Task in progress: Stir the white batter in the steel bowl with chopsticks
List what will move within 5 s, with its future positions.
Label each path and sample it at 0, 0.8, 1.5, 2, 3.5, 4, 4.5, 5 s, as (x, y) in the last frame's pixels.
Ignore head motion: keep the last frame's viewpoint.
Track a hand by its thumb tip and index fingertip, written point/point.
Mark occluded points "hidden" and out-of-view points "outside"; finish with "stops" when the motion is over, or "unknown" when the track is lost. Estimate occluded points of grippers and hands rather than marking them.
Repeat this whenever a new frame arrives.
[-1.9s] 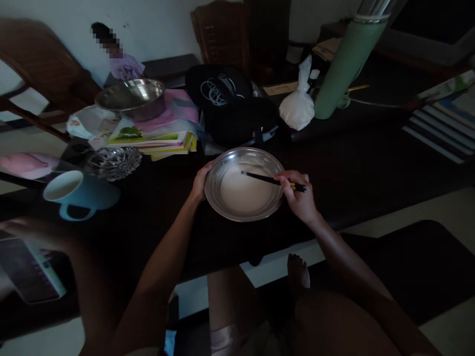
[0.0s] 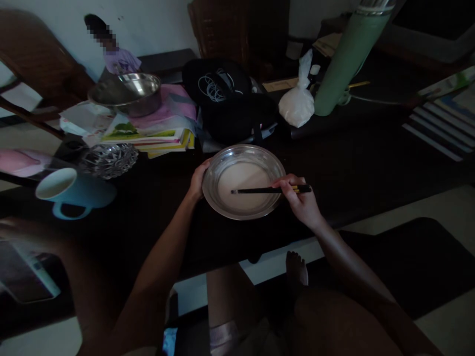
pair of black chopsticks: (270, 190) (272, 185) (275, 187) (287, 191) (285, 191) (294, 186) (276, 181) (307, 187)
right hand: (281, 182)/(272, 190) (283, 179)/(275, 186) (287, 183)/(278, 189) (305, 179)/(293, 188) (306, 179)/(294, 189) (311, 175)/(298, 184) (286, 179)/(278, 183) (318, 172)/(307, 187)

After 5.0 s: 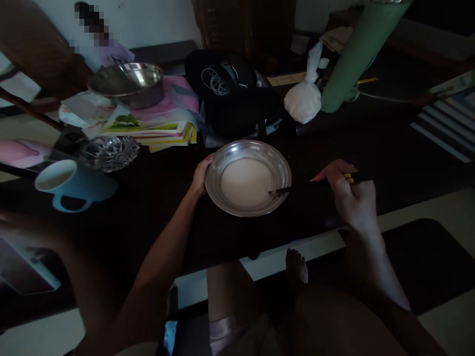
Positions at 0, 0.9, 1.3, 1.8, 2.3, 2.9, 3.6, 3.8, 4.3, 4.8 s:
pair of black chopsticks: (313, 185) (310, 177) (276, 189) (284, 174) (306, 184) (273, 176) (273, 186) (274, 178) (285, 189) (291, 176)
right hand: (326, 169)/(313, 184) (323, 164)/(309, 177) (288, 179)/(280, 189) (287, 170)/(283, 176) (315, 165)/(305, 182) (282, 172)/(273, 178) (286, 178)/(278, 186) (285, 174)/(276, 180) (302, 173)/(291, 185) (305, 169)/(293, 176)

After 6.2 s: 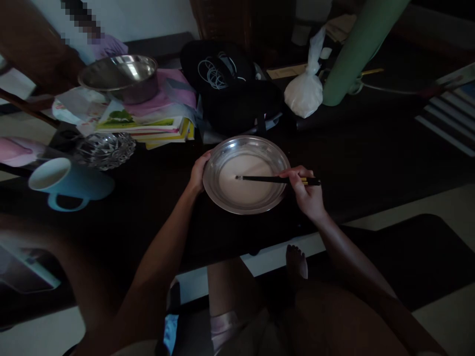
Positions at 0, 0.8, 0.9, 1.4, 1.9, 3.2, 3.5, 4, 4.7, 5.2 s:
pair of black chopsticks: (277, 179) (275, 178) (277, 173) (288, 183) (294, 171) (283, 184) (281, 174) (283, 186) (288, 187) (292, 175)
right hand: (291, 173)/(281, 180) (288, 173)/(278, 178) (290, 169)/(280, 175) (306, 169)/(294, 180) (312, 163)/(299, 172) (297, 177)/(286, 185) (293, 171)/(282, 175) (298, 176)/(287, 185) (305, 175)/(293, 186) (305, 171)/(290, 176)

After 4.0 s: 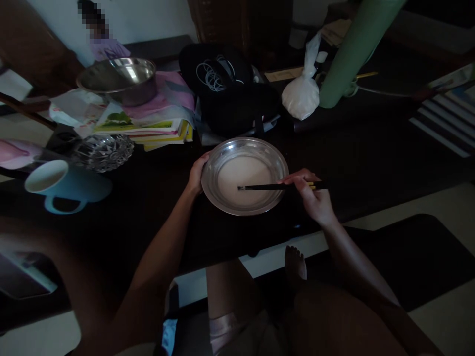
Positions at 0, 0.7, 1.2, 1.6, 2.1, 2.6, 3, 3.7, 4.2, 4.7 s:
pair of black chopsticks: (281, 187) (286, 188) (290, 176) (277, 190) (297, 178) (269, 179) (288, 185) (295, 184) (280, 171) (280, 192)
right hand: (296, 177)/(285, 186) (303, 177)/(290, 187) (303, 173)/(288, 177) (291, 181)/(278, 188) (312, 172)/(295, 178) (281, 176)/(270, 180) (308, 172)/(292, 183) (310, 176)/(293, 184) (291, 166)/(279, 172) (293, 184)/(283, 191)

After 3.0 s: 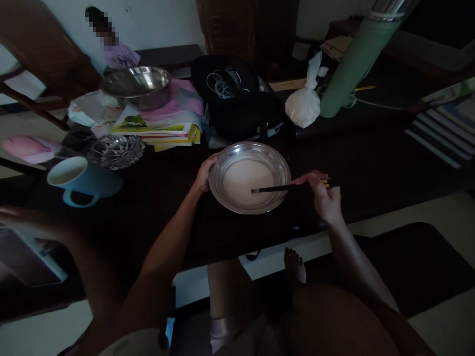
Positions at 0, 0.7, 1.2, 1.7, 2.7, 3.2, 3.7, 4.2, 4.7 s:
pair of black chopsticks: (290, 187) (297, 186) (283, 173) (283, 193) (275, 185) (286, 181) (287, 166) stops
right hand: (309, 175)/(293, 185) (310, 179)/(295, 186) (294, 170)/(282, 175) (295, 185)/(285, 192) (293, 174)/(285, 184) (311, 159)/(299, 175) (311, 138)/(299, 157) (311, 144)/(299, 160) (308, 147)/(296, 159)

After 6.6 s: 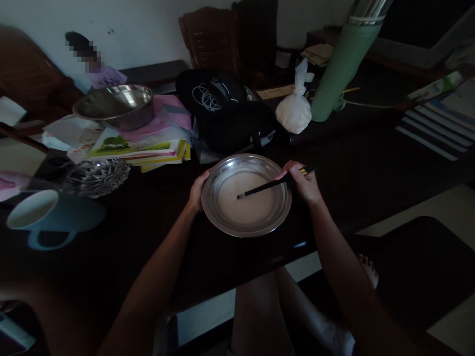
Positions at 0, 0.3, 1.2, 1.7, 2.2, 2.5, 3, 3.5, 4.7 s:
pair of black chopsticks: (274, 183) (286, 183) (283, 178) (280, 178) (283, 176) (279, 185) (278, 186) (279, 185) (282, 177)
right hand: (292, 165)/(282, 175) (311, 156)/(294, 168) (307, 155)/(293, 169) (302, 158)/(290, 169) (304, 158)/(291, 169) (296, 163)/(286, 175) (297, 161)/(287, 175) (297, 162)/(286, 174) (303, 158)/(290, 170)

